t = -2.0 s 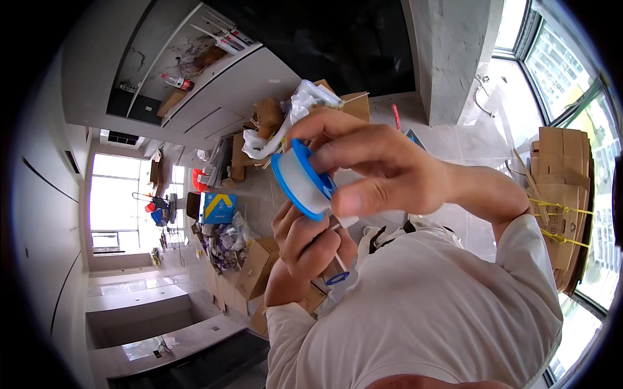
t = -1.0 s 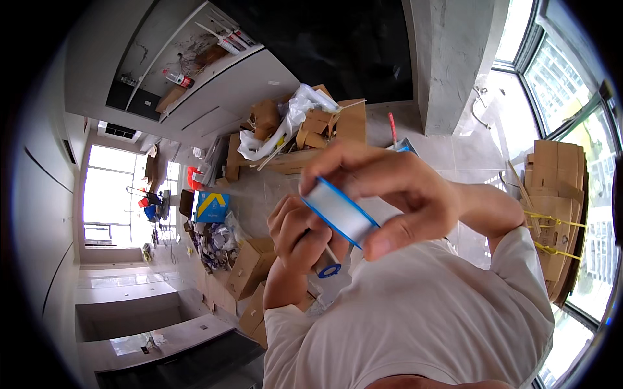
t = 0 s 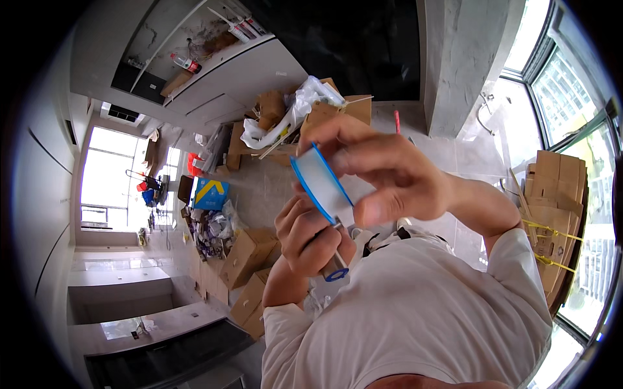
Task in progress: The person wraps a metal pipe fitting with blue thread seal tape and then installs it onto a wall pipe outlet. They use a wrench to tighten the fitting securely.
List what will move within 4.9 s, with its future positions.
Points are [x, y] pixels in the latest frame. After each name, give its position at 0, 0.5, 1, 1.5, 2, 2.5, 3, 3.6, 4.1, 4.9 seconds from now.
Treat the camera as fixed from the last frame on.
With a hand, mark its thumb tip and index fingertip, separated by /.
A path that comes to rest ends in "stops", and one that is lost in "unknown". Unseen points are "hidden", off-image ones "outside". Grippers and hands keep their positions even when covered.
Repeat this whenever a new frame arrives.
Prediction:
blue spool of white thread seal tape: [321, 184] [342, 212] [331, 183] [348, 223] [299, 175] [357, 234] [304, 174] [371, 242] [312, 177] [312, 172]
metal valve fitting with blue ends: [328, 249] [308, 238] [333, 247] [302, 232] [333, 254] [304, 235] [341, 259] [313, 231] [329, 249] [337, 257]
left hand: [344, 221]/[335, 233] [318, 211]/[308, 219] [346, 225]/[339, 232] [310, 208]/[300, 216] [342, 233]/[337, 243] [321, 211]/[307, 221] [354, 241]/[346, 247] [323, 208]/[314, 214] [350, 234]/[340, 249] [351, 232]/[342, 243]
right hand: [368, 229]/[320, 191] [357, 237]/[342, 227] [371, 223]/[326, 190] [363, 245]/[351, 238] [333, 203]/[307, 180] [372, 255]/[363, 250] [332, 190]/[308, 178] [394, 272]/[389, 258] [340, 196]/[317, 182] [342, 193]/[318, 178]

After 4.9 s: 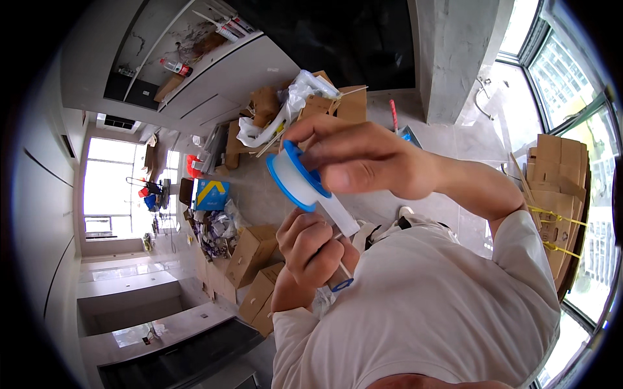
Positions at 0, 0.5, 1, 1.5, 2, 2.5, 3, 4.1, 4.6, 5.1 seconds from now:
blue spool of white thread seal tape: [298, 176] [352, 235] [285, 188] [339, 224] [292, 211] [332, 234] [289, 245] [265, 217] [319, 248] [203, 231]
metal valve fitting with blue ends: [331, 259] [301, 240] [327, 260] [302, 248] [328, 268] [295, 266] [307, 283] [305, 279] [266, 257] [250, 276]
left hand: [345, 232]/[335, 245] [311, 216]/[299, 225] [339, 235]/[329, 244] [307, 225]/[297, 233] [338, 244]/[329, 255] [303, 237]/[292, 253] [324, 245]/[306, 259] [321, 254]/[309, 269] [278, 234]/[267, 246] [263, 253]/[245, 264]
right hand: [328, 197]/[306, 182] [369, 260]/[354, 257] [324, 216]/[295, 194] [354, 249]/[340, 240] [332, 243]/[307, 219] [352, 258]/[338, 252] [324, 281]/[292, 254] [295, 243]/[282, 223] [338, 269]/[330, 265] [224, 255]/[215, 235]

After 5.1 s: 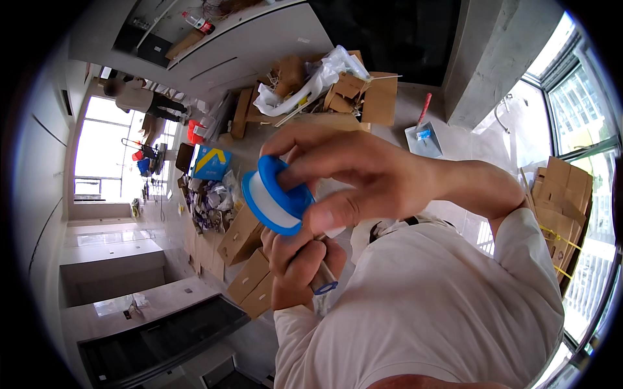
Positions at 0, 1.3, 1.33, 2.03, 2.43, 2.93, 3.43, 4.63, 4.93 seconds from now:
blue spool of white thread seal tape: [276, 195] [205, 187] [215, 182] [172, 160] [152, 174] [143, 186] [148, 165] stops
metal valve fitting with blue ends: [317, 263] [185, 212] [185, 199] [167, 174] [150, 186] [142, 199] [141, 179] [154, 179] [157, 183]
left hand: [334, 233]/[317, 247] [197, 194]/[185, 202] [193, 186]/[182, 195] [176, 160]/[169, 168] [154, 176]/[148, 180] [146, 187]/[142, 194] [144, 174]/[138, 174] [157, 169]/[155, 171] [159, 174]/[158, 175]
right hand: [316, 235]/[291, 203] [221, 200]/[209, 197] [222, 197]/[211, 195] [180, 161]/[174, 163] [154, 174]/[152, 178] [147, 185]/[145, 187] [150, 164]/[147, 168] [148, 163]/[146, 168] [148, 167]/[146, 174]

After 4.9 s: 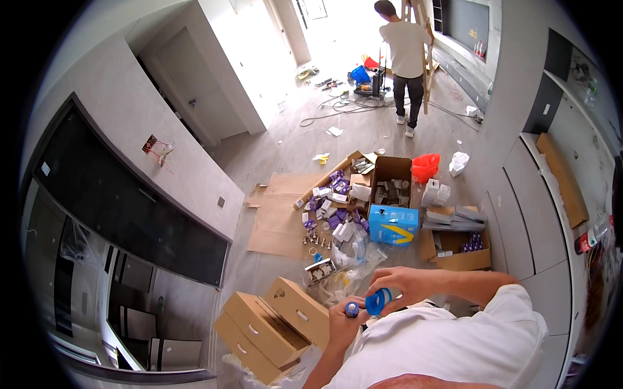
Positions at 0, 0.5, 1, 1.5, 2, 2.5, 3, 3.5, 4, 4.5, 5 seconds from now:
blue spool of white thread seal tape: [379, 301] [385, 276] [367, 267] [332, 307] [339, 285] [342, 273] [344, 266] [324, 255] [326, 250] stops
metal valve fitting with blue ends: [351, 310] [360, 283] [356, 282] [329, 326] [303, 312] [341, 314] [356, 321] [361, 314] [340, 307] [314, 319] [333, 291]
left hand: [370, 312]/[368, 306] [379, 283]/[377, 280] [373, 280]/[370, 277] [332, 315]/[328, 315] [309, 306]/[309, 306] [345, 309]/[344, 309] [360, 316]/[359, 317] [358, 313]/[367, 311] [341, 299]/[347, 302] [318, 308]/[316, 309] [334, 281]/[337, 284]
right hand: [385, 316]/[368, 296] [387, 281]/[374, 273] [379, 276]/[371, 273] [334, 310]/[330, 308] [305, 258]/[311, 256] [345, 276]/[351, 279] [339, 269]/[343, 266] [321, 259]/[324, 248] [388, 287]/[387, 279] [374, 289]/[376, 288] [399, 272]/[405, 271]

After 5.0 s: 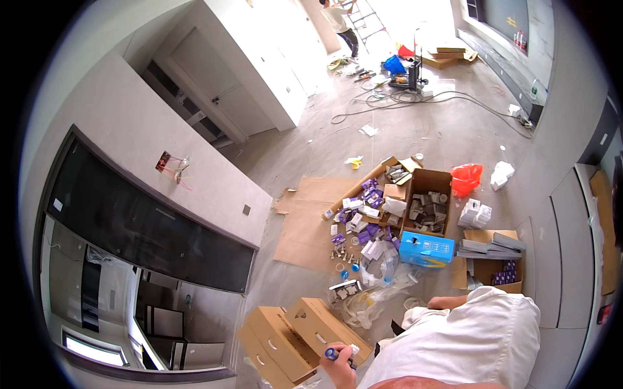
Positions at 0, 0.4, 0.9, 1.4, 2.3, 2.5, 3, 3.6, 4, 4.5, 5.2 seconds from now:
metal valve fitting with blue ends: [341, 357] [356, 331] [358, 339] [363, 336] [364, 340] [377, 335] [378, 314] [377, 335] [364, 322] [380, 329] [370, 331]
left hand: [344, 347]/[346, 349] [365, 324]/[363, 326] [367, 330]/[364, 332] [370, 324]/[367, 325] [369, 324]/[351, 327] [398, 316]/[356, 323] [378, 322]/[362, 320] [364, 334]/[349, 320] [385, 317]/[347, 312] [362, 322]/[376, 314] [380, 329]/[352, 323]
right hand: [424, 310]/[431, 307] [437, 296]/[443, 293] [436, 296]/[443, 294] [392, 299]/[387, 297] [376, 326]/[379, 314] [372, 314]/[380, 311] [376, 294]/[389, 290] [375, 324]/[386, 311] [361, 302]/[372, 309] [385, 328]/[399, 308] [366, 309]/[377, 318]

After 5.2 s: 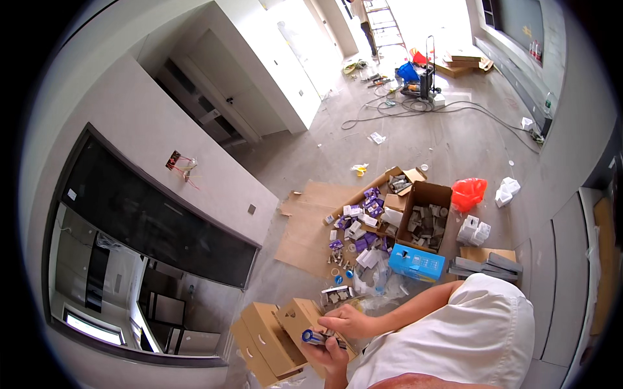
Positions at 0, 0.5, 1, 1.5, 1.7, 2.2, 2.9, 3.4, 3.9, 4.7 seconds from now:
metal valve fitting with blue ends: [323, 339] [333, 353] [329, 346] [334, 332] [333, 340] [313, 337] [307, 344] [304, 347] [300, 352] [312, 360]
left hand: [331, 339]/[310, 329] [311, 337]/[331, 329] [316, 347]/[305, 332] [314, 354]/[304, 319] [303, 341]/[337, 320] [299, 341]/[305, 318] [320, 345]/[285, 330] [297, 348]/[293, 334] [312, 345]/[273, 345] [336, 350]/[297, 348]
right hand: [321, 319]/[333, 329] [341, 358]/[351, 335] [326, 335]/[334, 337] [340, 332]/[356, 310] [346, 351]/[356, 319] [338, 344]/[324, 319] [330, 326]/[321, 327] [344, 335]/[337, 338] [341, 331]/[328, 342] [336, 335]/[310, 334]

